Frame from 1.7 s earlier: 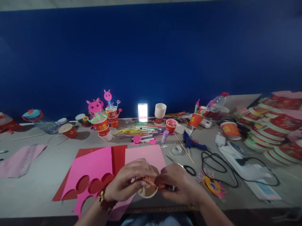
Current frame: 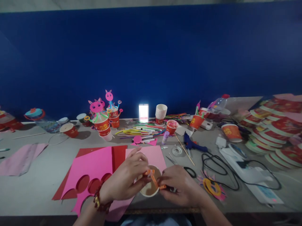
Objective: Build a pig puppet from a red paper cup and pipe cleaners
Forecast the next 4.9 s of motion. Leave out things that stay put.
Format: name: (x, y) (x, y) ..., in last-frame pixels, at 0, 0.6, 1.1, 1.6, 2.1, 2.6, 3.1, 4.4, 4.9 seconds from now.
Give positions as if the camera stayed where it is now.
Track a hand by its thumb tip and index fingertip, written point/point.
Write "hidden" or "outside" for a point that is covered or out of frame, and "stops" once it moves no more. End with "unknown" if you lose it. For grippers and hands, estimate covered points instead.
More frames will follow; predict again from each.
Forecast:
red paper cup with orange straws: (150, 182) (148, 179) (146, 168) (144, 165) (144, 159) (145, 158) (147, 164) (155, 161) (157, 160)
left hand: (148, 176)/(150, 181) (149, 177)/(151, 180) (149, 167)/(148, 171) (149, 166)/(151, 165) (144, 175)/(147, 144) (147, 171)/(144, 143) (147, 171)/(145, 146) stops
right hand: (159, 186)/(163, 193) (158, 184)/(161, 190) (157, 172)/(157, 177) (157, 172)/(154, 174) (158, 169)/(155, 169) (158, 169)/(154, 164) (155, 164)/(150, 158) (148, 161)/(144, 160) (150, 161)/(144, 156)

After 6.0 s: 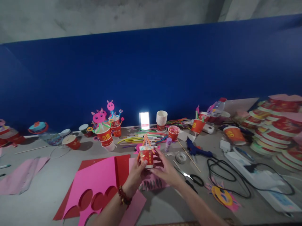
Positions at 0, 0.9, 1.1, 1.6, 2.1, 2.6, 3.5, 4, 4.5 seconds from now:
red paper cup with orange straws: (147, 157) (136, 160) (133, 165) (129, 170) stops
left hand: (147, 159)/(147, 152) (134, 164)/(131, 158) (131, 171)/(125, 161) (123, 148)/(126, 148) (130, 141)/(134, 142) (136, 135)/(137, 136) unknown
right hand: (152, 169)/(152, 149) (154, 171)/(151, 164) (153, 173)/(149, 170) (154, 171)/(151, 175) stops

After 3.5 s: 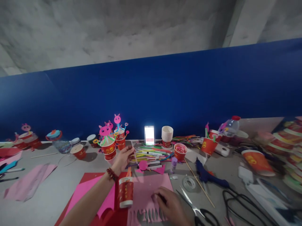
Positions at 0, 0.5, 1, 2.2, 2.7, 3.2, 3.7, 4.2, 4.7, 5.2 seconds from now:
red paper cup with orange straws: (126, 192) (126, 192) (126, 192) (126, 192) (126, 192) (126, 192) (126, 192) (122, 192) (133, 196) (134, 196)
long pale pink straw: hidden hidden hidden hidden (151, 147) (169, 178) (186, 202) (184, 183) (168, 201) (169, 198)
right hand: (156, 194)/(155, 201) (158, 195)/(154, 199) (158, 197)/(154, 199) (158, 196)/(154, 198) (158, 196)/(154, 199) (166, 182)/(161, 178) (173, 197)/(167, 200) (178, 195)/(172, 198) (169, 210)/(160, 202) (168, 200)/(160, 195)

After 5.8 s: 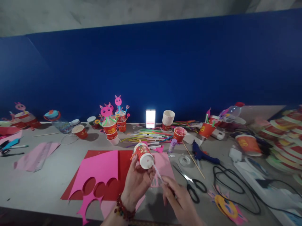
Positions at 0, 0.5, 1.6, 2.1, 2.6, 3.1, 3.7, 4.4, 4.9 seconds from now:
red paper cup with orange straws: (143, 156) (142, 157) (136, 175) (137, 173) hidden hidden (128, 168) (143, 155) (142, 155)
short white straw: hidden hidden hidden hidden hidden (126, 132) (142, 148) (164, 174) (158, 173)
left hand: (138, 155)/(147, 154) (137, 156)/(146, 156) (140, 183)/(135, 167) (141, 182)/(137, 167) unknown
right hand: (164, 186)/(158, 183) (159, 186)/(155, 185) (136, 131)/(137, 127) (134, 143)/(134, 140) (121, 141)/(121, 137) (127, 136)/(128, 134) (152, 155)/(152, 157) (167, 168)/(160, 164) (159, 174)/(155, 173)

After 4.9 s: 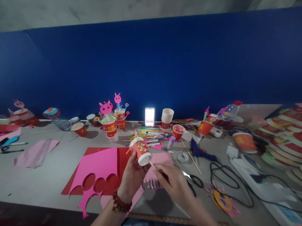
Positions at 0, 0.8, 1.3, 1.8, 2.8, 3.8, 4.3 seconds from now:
red paper cup with orange straws: (141, 151) (140, 152) (138, 151) (142, 160) (136, 155) stops
short white straw: (156, 168) (152, 167) (154, 167) (158, 175) (159, 167) (156, 162) (157, 163)
blue hot glue gun: (199, 152) (199, 152) (199, 152) (199, 152) (198, 150) (198, 178) (196, 178)
left hand: (136, 151)/(142, 150) (137, 153)/(140, 150) (136, 153)/(134, 146) (146, 165)/(140, 153) (157, 169)/(159, 168) (153, 163)/(157, 161) (152, 163)/(157, 162)
right hand: (157, 170)/(153, 169) (153, 168)/(154, 174) (156, 168)/(155, 172) (159, 165)/(161, 169) (206, 157)/(198, 148) (193, 184)/(188, 175) (193, 185)/(188, 176)

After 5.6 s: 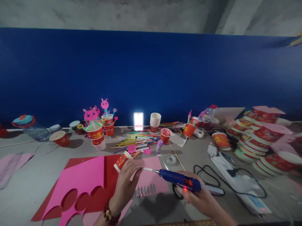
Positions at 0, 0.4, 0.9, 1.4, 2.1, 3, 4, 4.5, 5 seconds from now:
red paper cup with orange straws: (122, 162) (122, 162) (122, 162) (122, 162) (122, 162) (120, 158) (142, 180) (143, 182) (141, 184)
short white straw: (144, 168) (144, 169) (145, 170) (139, 169) (113, 169) (142, 169) (153, 164) (156, 165) (154, 167)
blue hot glue gun: (181, 180) (180, 180) (179, 180) (192, 157) (187, 162) (189, 164) stops
left hand: (140, 169)/(144, 168) (140, 169)/(144, 169) (137, 171)/(143, 169) (136, 171)/(138, 170) (111, 167)/(109, 163) (123, 159)/(121, 151) (142, 196)/(130, 171) (133, 182)/(140, 181) (142, 182)/(146, 181)
right hand: (180, 188)/(175, 179) (181, 187)/(176, 178) (181, 188)/(176, 180) (192, 162)/(190, 159) (182, 165)/(178, 159) (141, 173)/(143, 178) (152, 171)/(146, 168) (157, 169)/(145, 168) (149, 172)/(147, 168)

